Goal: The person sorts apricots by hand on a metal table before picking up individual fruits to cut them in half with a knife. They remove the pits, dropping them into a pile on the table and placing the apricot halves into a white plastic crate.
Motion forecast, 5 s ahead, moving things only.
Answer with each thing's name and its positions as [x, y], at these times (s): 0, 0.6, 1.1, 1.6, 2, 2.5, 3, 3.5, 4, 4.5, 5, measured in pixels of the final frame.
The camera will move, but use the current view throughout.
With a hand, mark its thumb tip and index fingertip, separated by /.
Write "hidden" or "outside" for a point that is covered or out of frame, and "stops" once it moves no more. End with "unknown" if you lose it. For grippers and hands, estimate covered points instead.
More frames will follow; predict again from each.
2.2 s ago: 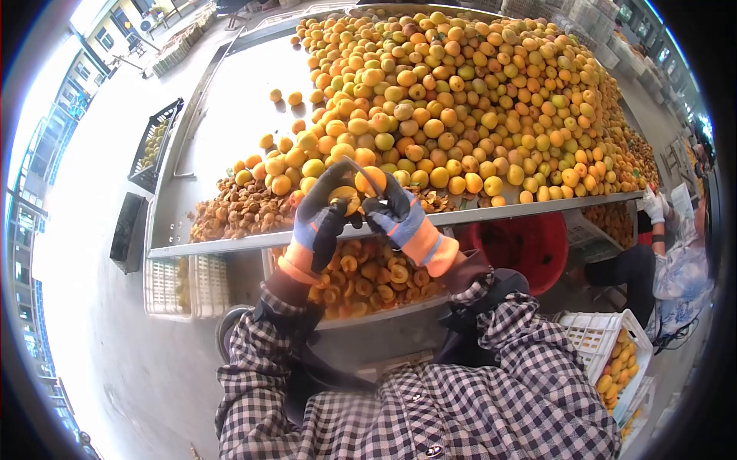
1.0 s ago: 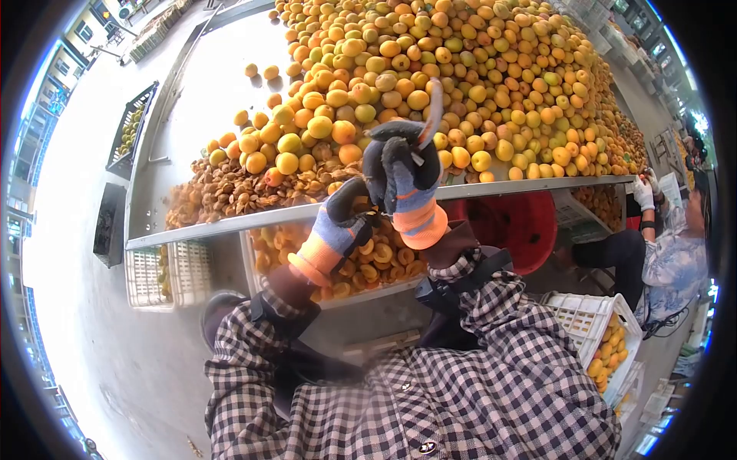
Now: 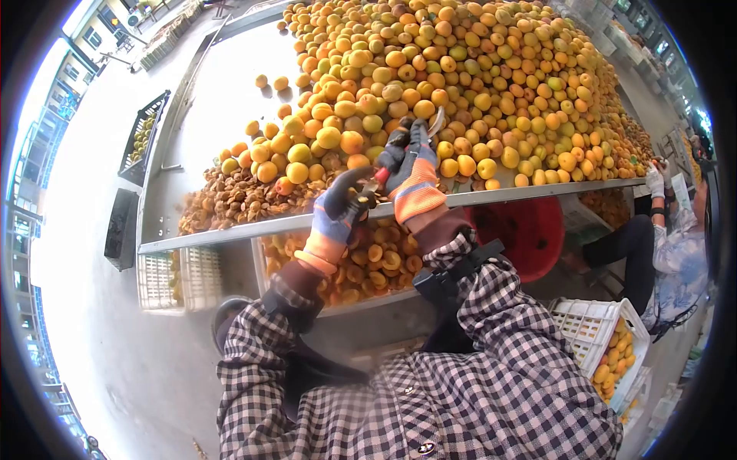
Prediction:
curved knife with red handle and scoop end: [424, 138] [442, 124] [470, 130] [486, 133] [473, 135] [403, 179] [389, 185] [381, 201] [380, 194] [385, 188] hidden
apricot half with pit: [364, 193] [337, 183] [369, 215] hidden hidden hidden hidden hidden hidden hidden hidden
orange apricot: [358, 163] [358, 163] [358, 163] [354, 162] [351, 161] [361, 173] [367, 181] [378, 197] [361, 176] [372, 177] [383, 179]
left hand: [369, 196]/[368, 173] [338, 161]/[339, 161] [372, 192]/[373, 179] [360, 155]/[336, 154] [359, 165]/[338, 154] [370, 188]/[363, 161] [379, 197]/[368, 156] [395, 209]/[394, 170] [338, 179]/[387, 170] [369, 177]/[392, 173] [374, 171]/[394, 183]
right hand: [418, 119]/[405, 126] [422, 116]/[417, 116] [451, 123]/[450, 121] [468, 129]/[464, 128] [454, 127]/[453, 130] [392, 188]/[393, 184] [389, 211]/[382, 198] [374, 227]/[369, 214] [379, 225]/[376, 209] [383, 222]/[386, 205] [378, 218]/[379, 208]

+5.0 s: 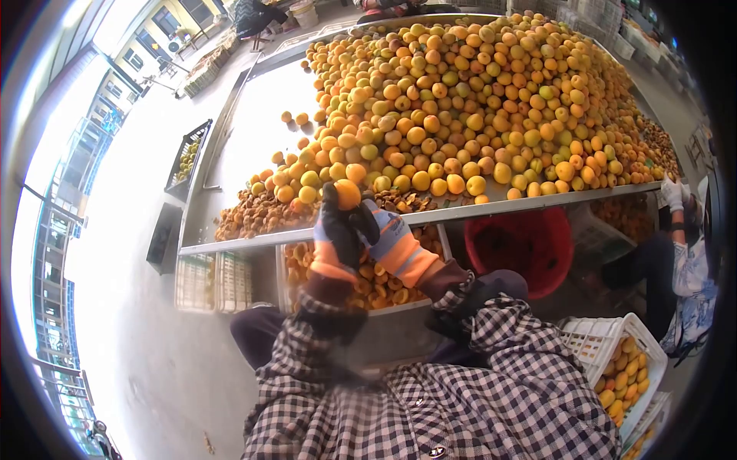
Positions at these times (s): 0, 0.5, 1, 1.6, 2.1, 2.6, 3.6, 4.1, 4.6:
curved knife with red handle and scoop end: hidden hidden hidden hidden [377, 188] [376, 219] [364, 223] [436, 174] [445, 172]
orange apricot: [347, 194] [357, 195] [351, 200] [349, 200] [339, 214] [331, 226] [348, 227] [365, 233] [397, 232]
left hand: [332, 187]/[357, 198] [346, 192]/[359, 189] [344, 200]/[353, 196] [354, 206]/[352, 202] [336, 220]/[342, 192] [337, 236]/[335, 203] [355, 234]/[352, 207] [372, 240]/[370, 216] [403, 239]/[396, 213]
right hand: [353, 228]/[356, 220] [366, 220]/[371, 179] [360, 220]/[355, 194] [352, 224]/[350, 188] [375, 196]/[364, 176] [364, 238]/[355, 208] [356, 237]/[352, 217] [420, 166]/[407, 164] [430, 162]/[422, 158]

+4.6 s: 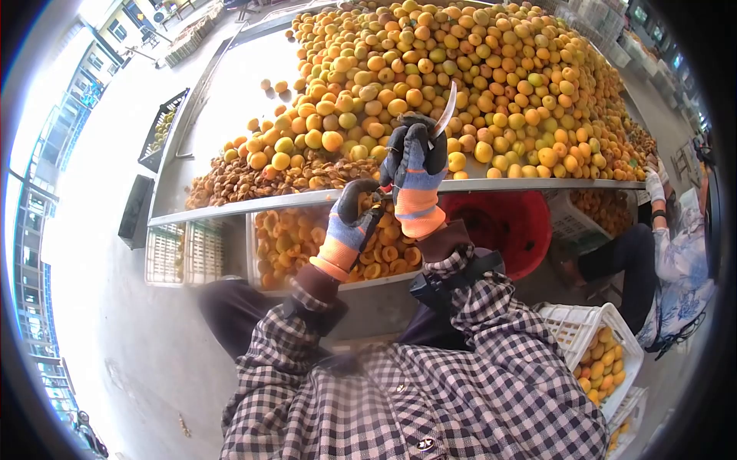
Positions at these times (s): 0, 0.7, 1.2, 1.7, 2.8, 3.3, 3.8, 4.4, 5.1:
curved knife with red handle and scoop end: [431, 138] [425, 145] [434, 128] [392, 132] [385, 130] [343, 161] [339, 167] [336, 172] [337, 176]
orange apricot: [374, 200] [381, 196] [341, 177] [341, 195] hidden hidden hidden hidden hidden
red-blushed orange apricot: [332, 140] [332, 140] [332, 140] [332, 140] [325, 132] [318, 152] [321, 160] [313, 163] [318, 171]
left hand: [381, 207]/[375, 181] [383, 202]/[383, 176] [349, 170]/[337, 152] [343, 186]/[349, 171] [326, 139]/[318, 118] [320, 163]/[319, 138] [322, 170]/[321, 147] [308, 164]/[332, 157] [314, 169]/[327, 163]
right hand: [416, 126]/[406, 122] [418, 129]/[412, 138] [426, 114]/[416, 123] [372, 131]/[372, 131] [374, 140]/[375, 137] [345, 181]/[345, 169] [338, 190]/[335, 176] [336, 195]/[338, 182] [334, 201]/[336, 182]

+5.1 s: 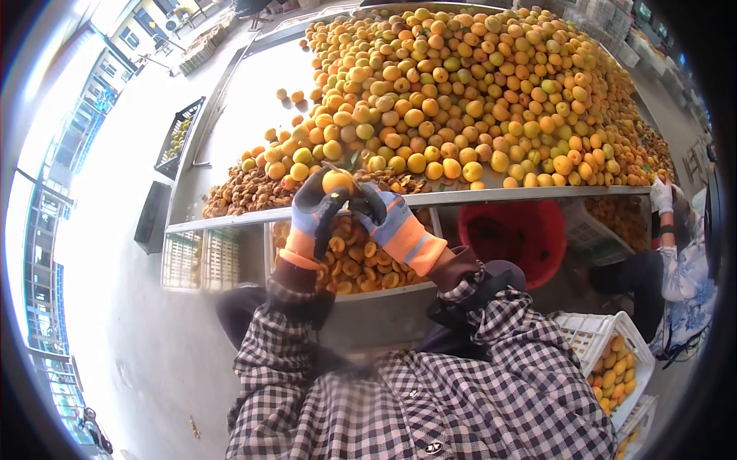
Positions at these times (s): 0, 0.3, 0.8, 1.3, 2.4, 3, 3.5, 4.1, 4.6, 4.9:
curved knife with red handle and scoop end: [356, 187] [357, 189] hidden hidden [422, 149] [427, 150] [437, 160] [470, 144] [475, 137] [468, 138]
red-blushed orange apricot: [337, 183] [346, 181] [346, 181] [351, 178] [357, 205] [387, 217] [386, 217] hidden hidden hidden
left hand: [334, 181]/[346, 174] [324, 172]/[359, 180] [324, 166]/[358, 179] [335, 156]/[355, 178] [365, 210]/[365, 191] [395, 221]/[393, 204] [393, 225]/[394, 206] [371, 234]/[369, 231] [369, 223]/[373, 220] [380, 234]/[379, 234]
right hand: [353, 212]/[355, 193] [353, 209]/[358, 199] [354, 209]/[366, 192] [359, 206]/[363, 165] [399, 152]/[392, 147] [409, 143]/[400, 140] [427, 143]/[419, 152] [456, 135]/[447, 135] [465, 125]/[455, 128] [458, 126]/[448, 129]

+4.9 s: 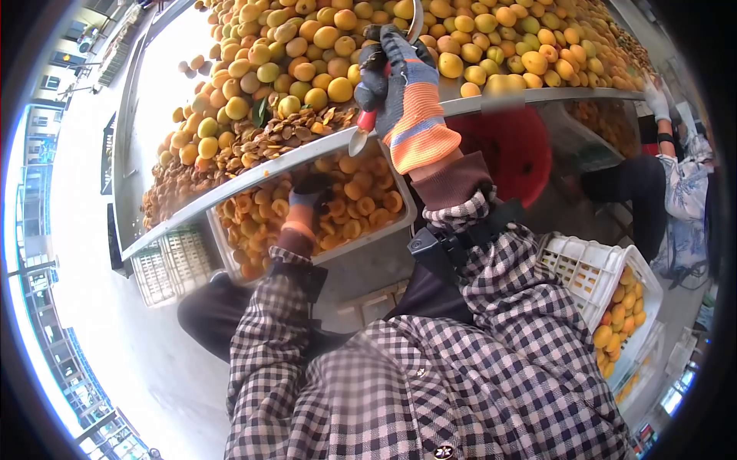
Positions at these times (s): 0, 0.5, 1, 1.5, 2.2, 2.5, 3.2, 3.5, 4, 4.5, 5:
curved knife with red handle and scoop end: [408, 44] [401, 46] [307, 173] [306, 160] [314, 99] [342, 66] [344, 25] [318, 61] [281, 106] [281, 112] [277, 120]
apricot half: hidden hidden [300, 195] [314, 199] hidden hidden hidden hidden hidden hidden hidden
pale orange apricot: hidden hidden hidden hidden hidden hidden hidden [256, 81] [238, 111] [251, 113] [236, 117]
left hand: [328, 183]/[328, 182] [360, 195]/[337, 187] [311, 201]/[303, 176] [310, 198]/[314, 196] [292, 159]/[289, 138] [264, 85]/[256, 72] [289, 46]/[288, 27] [266, 109]/[253, 62] [235, 122]/[245, 89] [236, 121]/[261, 97] [231, 118]/[281, 105]
right hand: [385, 30]/[371, 37] [378, 38]/[364, 47] [304, 194]/[296, 178] [306, 168]/[302, 155] [313, 110]/[319, 83] [336, 77]/[340, 59] [327, 40]/[335, 27] [315, 83]/[317, 70] [291, 138]/[289, 113] [287, 151]/[286, 117] [278, 158]/[276, 141]

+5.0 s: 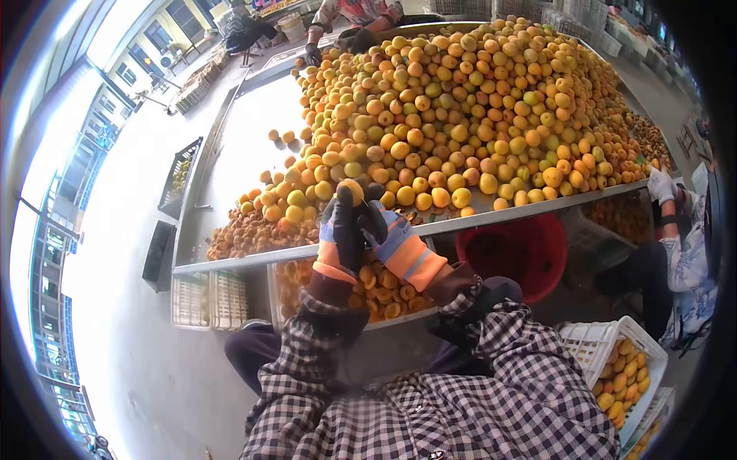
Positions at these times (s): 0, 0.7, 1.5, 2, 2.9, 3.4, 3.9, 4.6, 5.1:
curved knife with red handle and scoop end: [365, 204] [367, 204] [369, 204] [371, 201] [357, 217] [429, 169] [430, 172] [436, 167] [430, 181]
pale orange apricot: [350, 192] [362, 194] [361, 197] [342, 212] [354, 220] [362, 235] [388, 235] stops
left hand: [350, 192]/[375, 194] [360, 193]/[366, 184] [356, 208]/[350, 184] [341, 213]/[336, 185] [359, 236]/[347, 200] [372, 242]/[371, 221] [392, 244]/[391, 220] [391, 244]/[393, 221] [387, 236]/[391, 216]
right hand: [361, 227]/[361, 217] [371, 220]/[374, 206] [365, 220]/[365, 199] [364, 213]/[359, 204] [361, 233]/[357, 215] [401, 162]/[399, 152] [404, 168]/[402, 156] [414, 163]/[410, 171] [416, 171]/[412, 181]

